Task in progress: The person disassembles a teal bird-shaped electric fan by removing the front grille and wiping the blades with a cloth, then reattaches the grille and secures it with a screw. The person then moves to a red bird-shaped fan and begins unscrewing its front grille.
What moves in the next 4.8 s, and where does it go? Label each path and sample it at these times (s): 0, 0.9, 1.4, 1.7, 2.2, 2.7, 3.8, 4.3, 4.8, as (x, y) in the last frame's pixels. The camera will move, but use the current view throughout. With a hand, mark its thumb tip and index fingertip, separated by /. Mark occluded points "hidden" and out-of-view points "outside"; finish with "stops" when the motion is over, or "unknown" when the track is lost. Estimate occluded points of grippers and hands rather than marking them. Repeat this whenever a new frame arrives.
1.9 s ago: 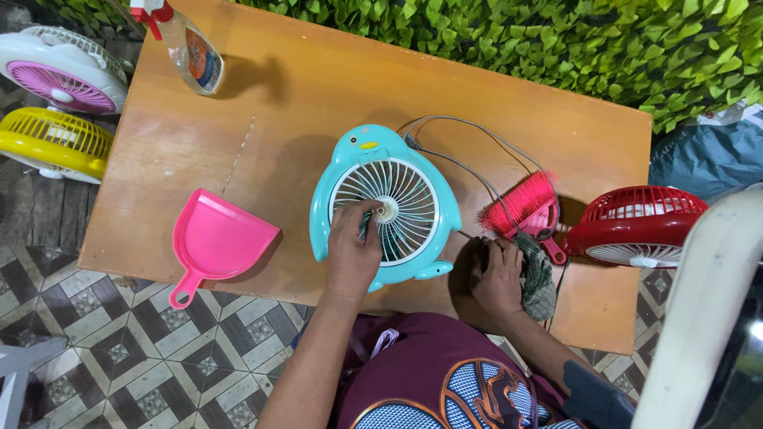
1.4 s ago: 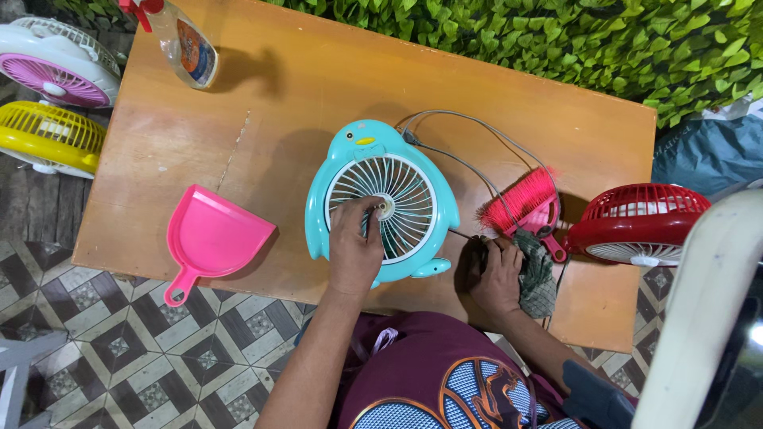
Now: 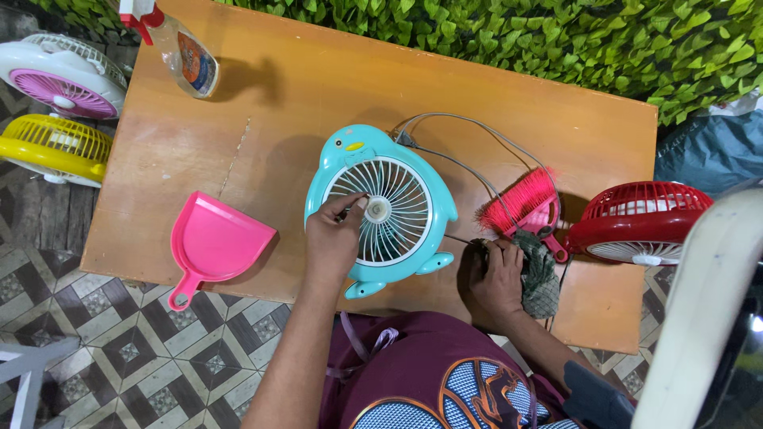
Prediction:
left hand: (364, 202)/(366, 197) (370, 205)/(369, 198) (374, 211)/(376, 198) stops

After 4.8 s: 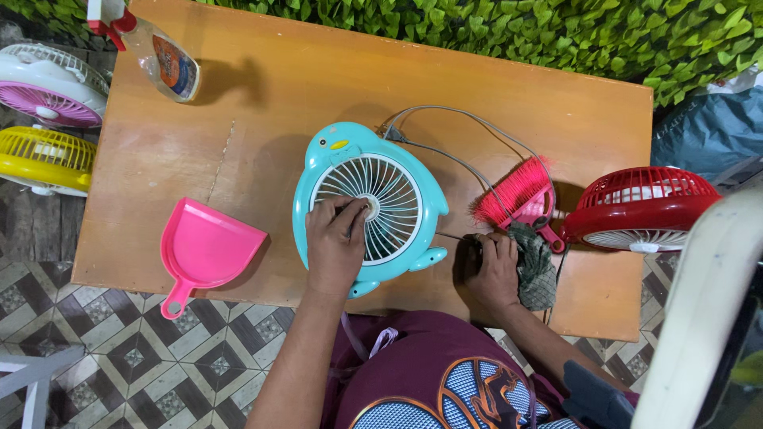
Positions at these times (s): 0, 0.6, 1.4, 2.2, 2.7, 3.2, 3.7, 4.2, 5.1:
yellow and black screwdriver: (460, 238) (472, 243) (420, 180) (380, 185) (374, 189) hidden hidden hidden hidden
right hand: (469, 259)/(480, 235) (478, 252)/(484, 238) (411, 189)/(414, 177) (371, 198)/(376, 186) (366, 204)/(372, 177) (370, 226)/(365, 210) (344, 227)/(362, 204) (361, 219)/(367, 194) (356, 221)/(350, 195)

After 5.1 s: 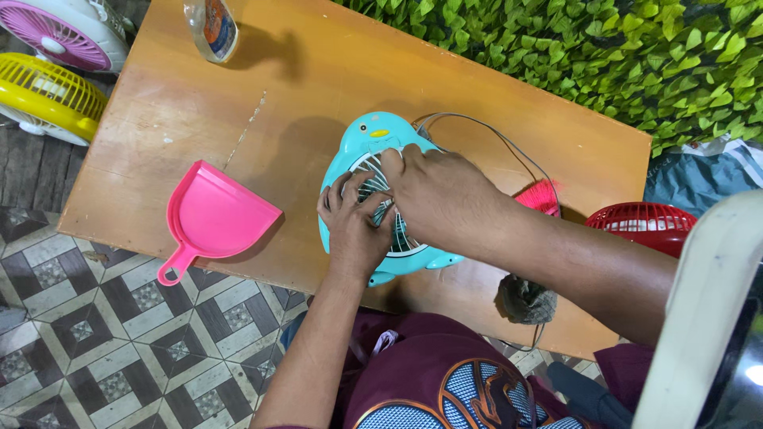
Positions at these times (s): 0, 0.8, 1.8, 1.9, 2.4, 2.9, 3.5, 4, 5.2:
teal bird-shaped fan: (391, 199) (393, 196) (406, 193) (413, 192) (413, 192) (413, 192) (413, 192) (390, 226) (370, 278)
left hand: (395, 213)/(393, 199) (395, 210)/(392, 198) (345, 224)/(344, 218) (335, 228)/(341, 227) (344, 262)/(335, 235) (348, 252)/(339, 221) (349, 240)/(341, 212) (350, 240)/(344, 210) (247, 347)/(241, 322)
right hand: (407, 202)/(408, 174) (405, 194)/(425, 174) (478, 248)/(492, 247) (483, 248)/(500, 243) (468, 278)/(481, 263) (459, 269)/(469, 252) (463, 251)/(471, 243) (461, 216)/(461, 205) (399, 292)/(420, 280)

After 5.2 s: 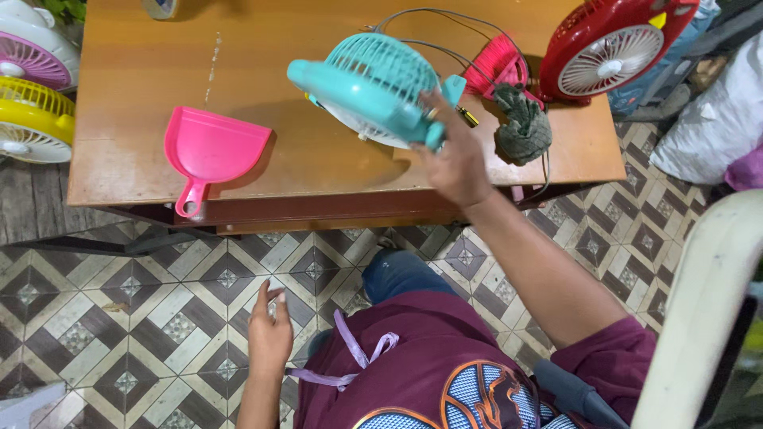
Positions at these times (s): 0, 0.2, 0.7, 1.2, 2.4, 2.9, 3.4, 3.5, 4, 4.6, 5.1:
teal bird-shaped fan: (376, 93) (375, 121) (377, 115) (362, 130) (419, 100) (427, 104) (415, 98) (415, 100) (417, 97) (415, 98) (410, 102)
grey-green checked cloth: (521, 126) (521, 126) (521, 126) (512, 113) (560, 74) (384, 132) (407, 26) (439, 44) (493, 184) (472, 175) (509, 162)
left hand: (283, 298)/(268, 279) (301, 251)/(285, 234) (316, 112)/(305, 115) (298, 105)/(301, 118) (353, 112)/(355, 136) (359, 125)/(366, 166) (351, 118)/(359, 162) (351, 117)/(358, 161) (348, 121)/(368, 157) (342, 115)/(357, 156) (339, 110)/(346, 144)
right hand: (414, 143)/(430, 107) (435, 123)/(451, 94) (440, 103)/(447, 91) (512, 137)/(527, 124) (547, 102)/(551, 82) (388, 177)/(388, 143) (431, 69)/(425, 51) (459, 76)/(460, 57) (499, 188)/(489, 187) (489, 153)/(476, 166) (523, 152)/(516, 165)

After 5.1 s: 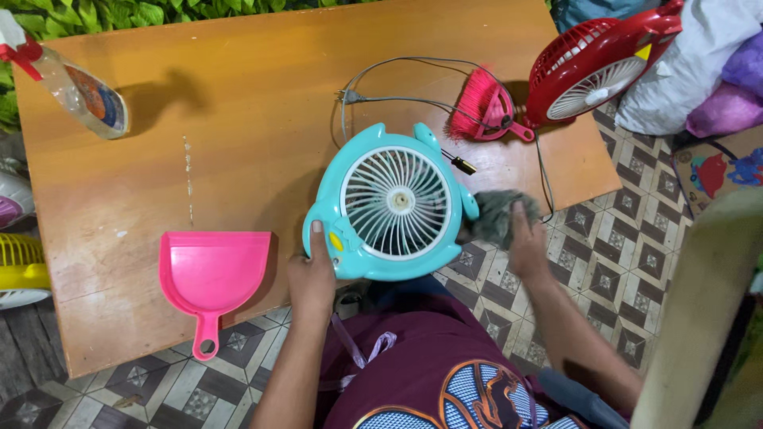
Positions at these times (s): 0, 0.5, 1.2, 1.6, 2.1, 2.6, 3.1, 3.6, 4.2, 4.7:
teal bird-shaped fan: (393, 203) (340, 224) (333, 237) (308, 233) (244, 205) (362, 285) (335, 294) (219, 254) (350, 335) (265, 277)
grey-green checked cloth: (501, 218) (535, 169) (528, 176) stops
grey power cord with plug: (351, 97) (351, 97) (303, 97) (323, 89) (430, 205) (392, 116) (358, 151) (417, 271) (421, 121) (365, 224)
left hand: (318, 224)/(331, 244) (254, 241)/(254, 244) (237, 246)/(244, 256) (210, 260)/(218, 273) (101, 310)/(160, 265) (206, 275)/(245, 281) (186, 292)/(224, 304) (55, 341)/(122, 300) (197, 301)/(231, 304) (117, 332)/(173, 334)
right hand: (512, 205)/(505, 211) (515, 188)/(544, 171) (332, 117)/(307, 101) (324, 104)/(326, 89) (425, 198)/(419, 196) (400, 139)/(408, 115) (356, 171)/(364, 142) (434, 266)/(420, 276) (411, 152)/(437, 134) (373, 236)/(363, 214)

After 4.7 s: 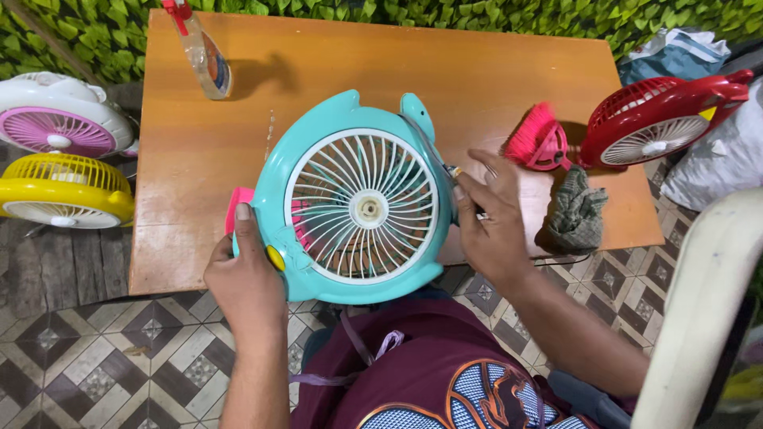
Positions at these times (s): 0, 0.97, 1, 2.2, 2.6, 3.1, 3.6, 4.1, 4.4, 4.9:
teal bird-shaped fan: (358, 205) (229, 307) (223, 314) (31, 306) (73, 271) (89, 266) (74, 254) stops
grey power cord with plug: (457, 175) (363, 244) (360, 246) hidden hidden hidden hidden hidden hidden hidden
left hand: (242, 209)/(270, 234) (88, 418)/(142, 394) outside/(135, 404) outside (61, 283)/(13, 277) (84, 275)/(36, 259) (69, 258)/(4, 240) (333, 220)/(308, 186) (373, 217)/(348, 189) (378, 211)/(357, 184)
right hand: (459, 189)/(454, 169) (375, 257)/(366, 230) (376, 261)/(364, 231) (417, 244)/(421, 227) (406, 228)/(415, 207) (416, 215)/(433, 193) (423, 211)/(439, 191) (454, 206)/(468, 183) (451, 205)/(466, 181) (453, 200)/(465, 173)

